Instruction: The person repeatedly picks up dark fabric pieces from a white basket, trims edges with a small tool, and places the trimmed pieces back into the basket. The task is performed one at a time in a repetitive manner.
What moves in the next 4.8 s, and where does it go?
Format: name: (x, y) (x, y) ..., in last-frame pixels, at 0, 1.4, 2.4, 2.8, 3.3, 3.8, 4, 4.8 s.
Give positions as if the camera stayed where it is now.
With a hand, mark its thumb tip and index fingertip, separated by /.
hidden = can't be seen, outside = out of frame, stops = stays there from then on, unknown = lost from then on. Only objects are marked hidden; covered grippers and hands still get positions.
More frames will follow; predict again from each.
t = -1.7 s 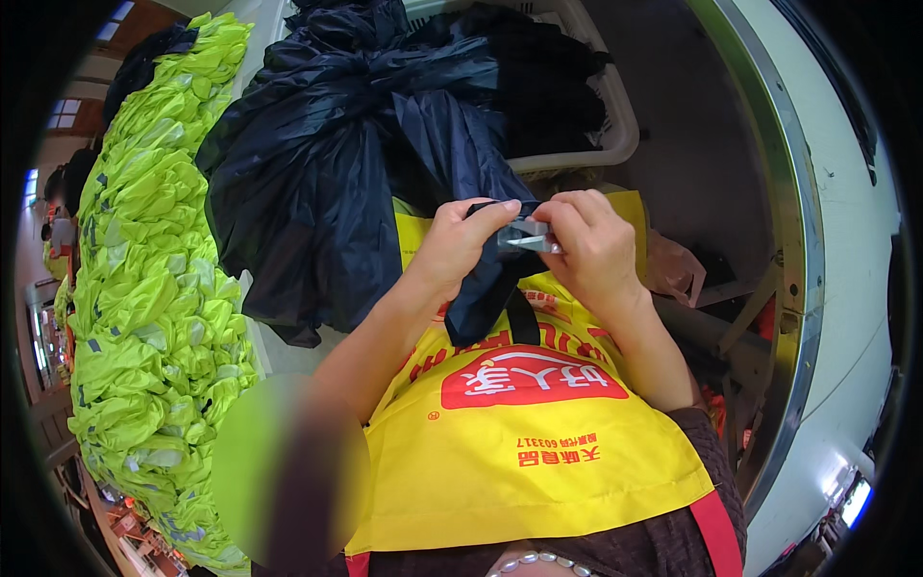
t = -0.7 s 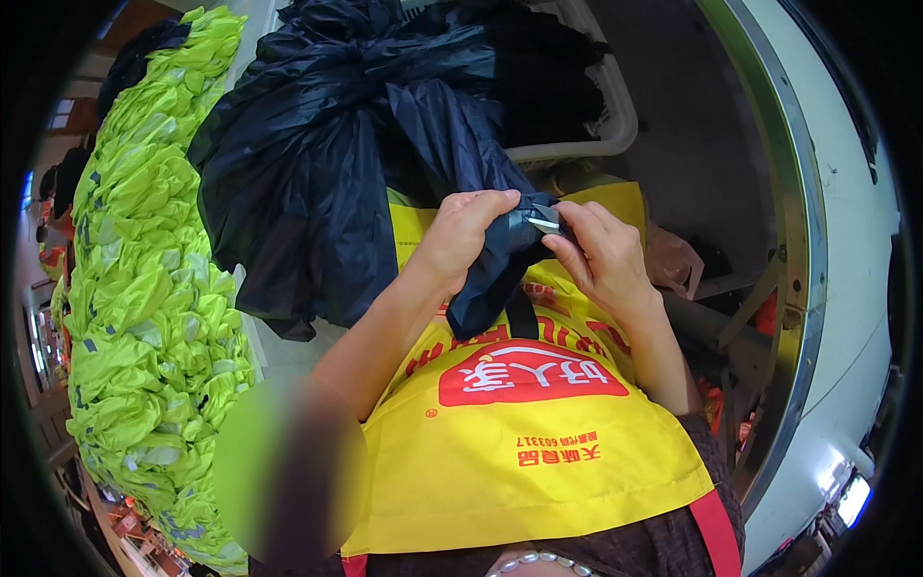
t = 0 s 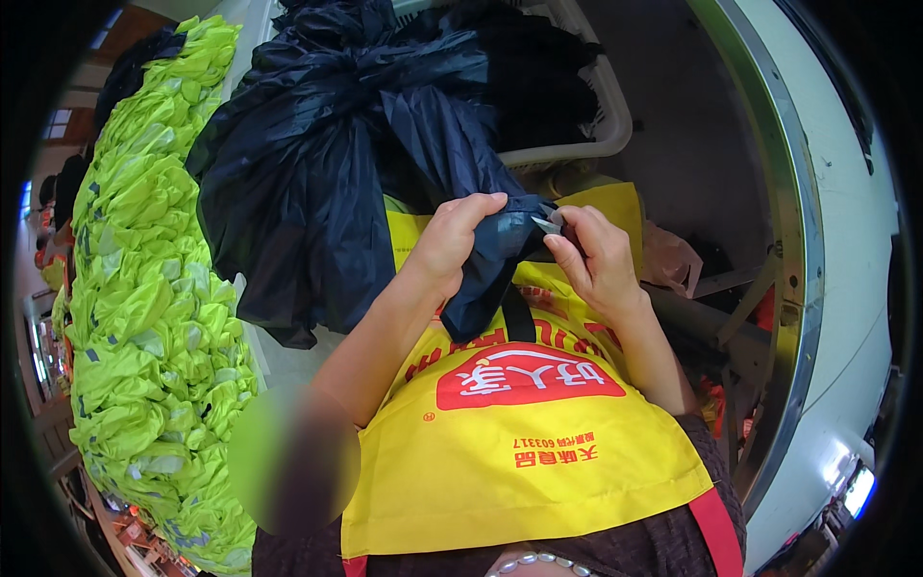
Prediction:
small metal thread snips: (549, 224) (608, 473) (559, 210) (592, 207) (643, 203) (574, 170) (563, 186) (588, 171)
dark navy fabric piece: (487, 224) (302, 220) hidden hidden hidden hidden hidden hidden
dark navy fabric piece: hidden hidden (435, 116) (359, 90) (491, 117) (488, 238) (487, 257) (513, 263)
left hand: (495, 191)/(512, 209) (237, 209)/(241, 209) (452, 174)/(443, 153) (388, 148)/(370, 126) (510, 158)/(509, 150) (434, 245)/(436, 238) (486, 313)/(484, 298) (503, 279)/(488, 206)
right hand: (550, 239)/(557, 219) outside/(566, 515) (546, 225)/(548, 227) (579, 210)/(574, 213) (631, 199)/(619, 203) (565, 155)/(550, 162) (544, 193)/(538, 196) (544, 211)/(543, 198)

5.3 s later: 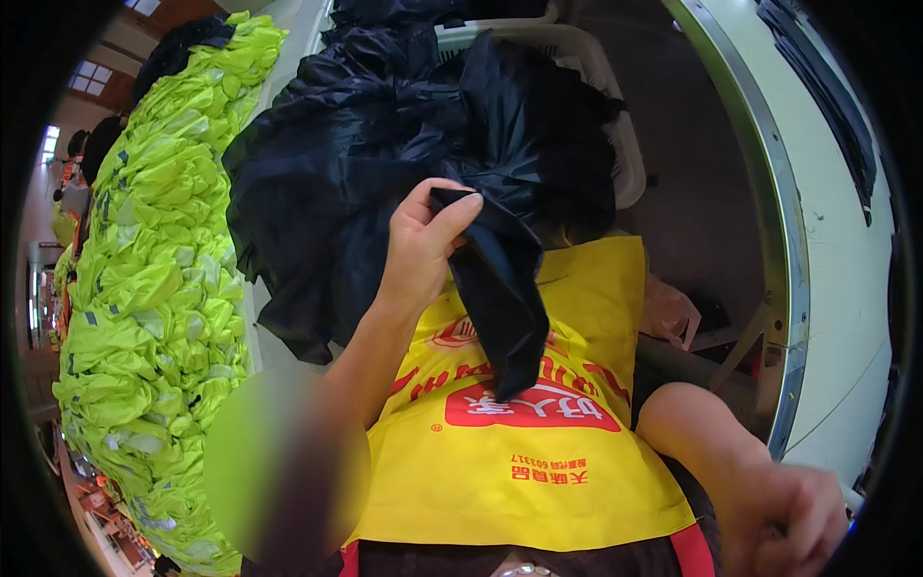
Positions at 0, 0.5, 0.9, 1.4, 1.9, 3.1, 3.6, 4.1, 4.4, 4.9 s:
small metal thread snips: (591, 228) (582, 235) (574, 240) (561, 244) (575, 256) (571, 283) (554, 289) (606, 223) (580, 250) (596, 238)
dark navy fabric piece: (498, 281) (482, 266) (488, 283) (502, 301) (508, 297) (520, 307) (517, 310) (521, 310) (444, 274) (323, 279)
left hand: (470, 201)/(468, 195) (429, 190)/(429, 178) (421, 213)/(433, 204) (485, 271)/(483, 219) (500, 263)/(513, 274) (518, 256)/(532, 272) (524, 260)/(534, 276) (518, 259)/(530, 272) (347, 243)/(350, 225) (362, 274)/(357, 272)

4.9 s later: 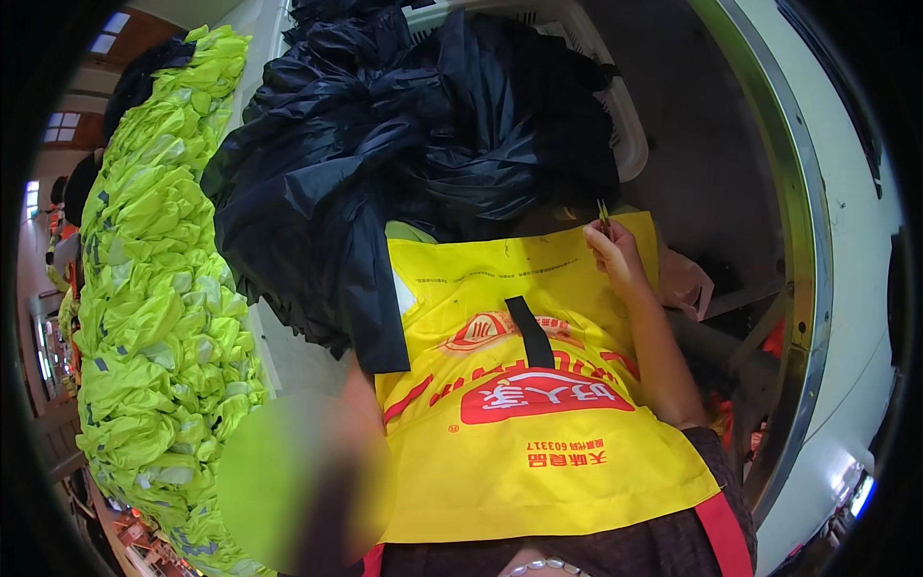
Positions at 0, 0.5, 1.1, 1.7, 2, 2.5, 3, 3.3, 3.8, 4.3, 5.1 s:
small metal thread snips: (604, 221) (606, 223) (615, 220) (627, 205) (596, 236) (627, 227) (598, 245) (593, 227) (573, 285) (603, 263) (553, 274)
dark navy fabric piece: hidden hidden (513, 296) (521, 253) (543, 284) (521, 299) (517, 315) (512, 324) (504, 332) stops
left hand: (364, 278)/(358, 276) (480, 268)/(469, 253) (473, 279)/(467, 276) (460, 215)/(432, 189) (526, 263)/(531, 234) (456, 398)/(464, 358) (518, 266)/(517, 268) (507, 272)/(520, 274) (507, 291)/(524, 283) (495, 277)/(510, 267) (506, 275)/(525, 272)
right hand: (589, 230)/(592, 235) (588, 231)/(590, 236) (614, 219)/(594, 228) (601, 223)/(600, 224) (566, 251)/(566, 240) (591, 245)/(584, 229) (569, 274)/(561, 266) (570, 247)/(561, 253) (553, 289)/(551, 269) (580, 280)/(569, 274) (561, 286)/(564, 265)

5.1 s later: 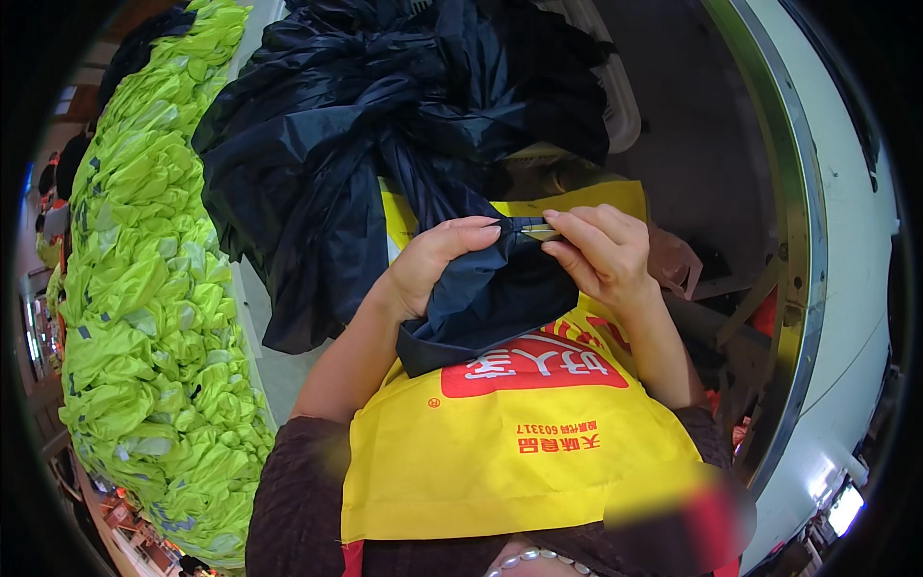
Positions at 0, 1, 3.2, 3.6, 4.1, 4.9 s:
small metal thread snips: (542, 229) (593, 158) (590, 163) (599, 194) (559, 237) (568, 184)
dark navy fabric piece: (483, 288) (317, 263) hidden hidden hidden hidden
dark navy fabric piece: hidden hidden (533, 203) (501, 259) (503, 280) (359, 276)
left hand: (490, 229)/(511, 229) (336, 266)/(341, 265) (534, 245)/(517, 162) (478, 184)/(497, 194) (499, 199)/(520, 214) (291, 236)/(311, 235)
right hand: (551, 243)/(555, 219) (571, 146)/(569, 154) (542, 183)/(540, 172) (560, 216)/(554, 220) (544, 228)/(543, 202) (521, 186)/(531, 186)

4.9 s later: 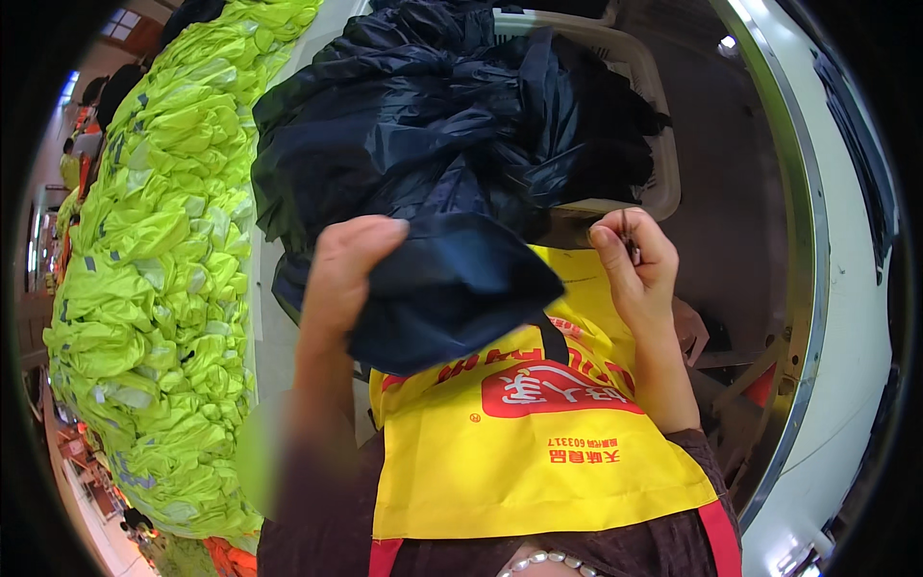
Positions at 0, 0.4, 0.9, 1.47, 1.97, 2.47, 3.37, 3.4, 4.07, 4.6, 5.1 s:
small metal thread snips: (629, 241) (602, 283) (602, 321) (616, 276) (609, 272) (678, 232) (641, 245) (643, 243) (653, 235) (654, 231) (656, 226)
dark navy fabric piece: (440, 281) (538, 314) (563, 305) (569, 306) (565, 305) (388, 228) hidden hidden hidden hidden hidden
dark navy fabric piece: hidden hidden hidden hidden hidden hidden hidden hidden (541, 113) (585, 257) (563, 240)
left hand: (385, 229)/(400, 234) (550, 248)/(554, 268) (590, 249)/(595, 269) (584, 237)/(594, 257) (589, 243)/(598, 262) (290, 160)/(324, 151) (474, 265)/(471, 272) (500, 237)/(497, 235) (563, 179)/(559, 151) (523, 256)/(531, 252) (607, 290)/(606, 261)
right hand: (592, 235)/(598, 236) (580, 281)/(589, 250) (592, 312)/(599, 300) (615, 296)/(626, 260) (609, 290)/(621, 262) (671, 245)/(670, 223) (630, 246)/(625, 253) (631, 245)/(625, 253) (646, 228)/(639, 233) (647, 228)/(634, 215) (649, 209)/(628, 207)

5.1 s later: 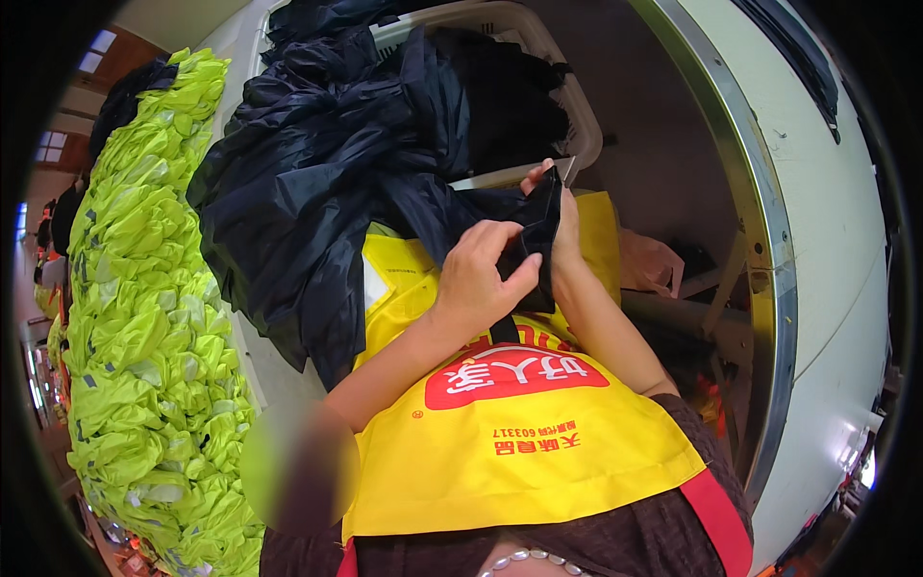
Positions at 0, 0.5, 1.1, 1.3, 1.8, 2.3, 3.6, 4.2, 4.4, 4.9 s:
small metal thread snips: (567, 175) (558, 202) (575, 220) (538, 217) (529, 209) (541, 213) (573, 242) (550, 280) (585, 253) (534, 252)
dark navy fabric piece: (469, 224) (471, 235) (492, 271) (489, 277) (476, 277) (480, 265) (493, 284) (494, 286) (492, 285) (483, 286)
left hand: (528, 258)/(516, 229) (523, 259)/(519, 241) (468, 229)/(480, 226) (484, 236)/(488, 220) (441, 246)/(456, 235) (438, 217)/(440, 214) (492, 249)/(505, 252) (502, 251)/(516, 249) (484, 254)/(501, 251) (474, 244)/(495, 240)
right hand: (552, 160)/(531, 167) (538, 202)/(521, 202) (554, 241)/(553, 215) (521, 240)/(521, 192) (511, 226)/(510, 239) (521, 237)/(522, 234) (531, 240)/(536, 227) (539, 260)/(544, 251) (553, 272)/(551, 258) (545, 266)/(542, 233)

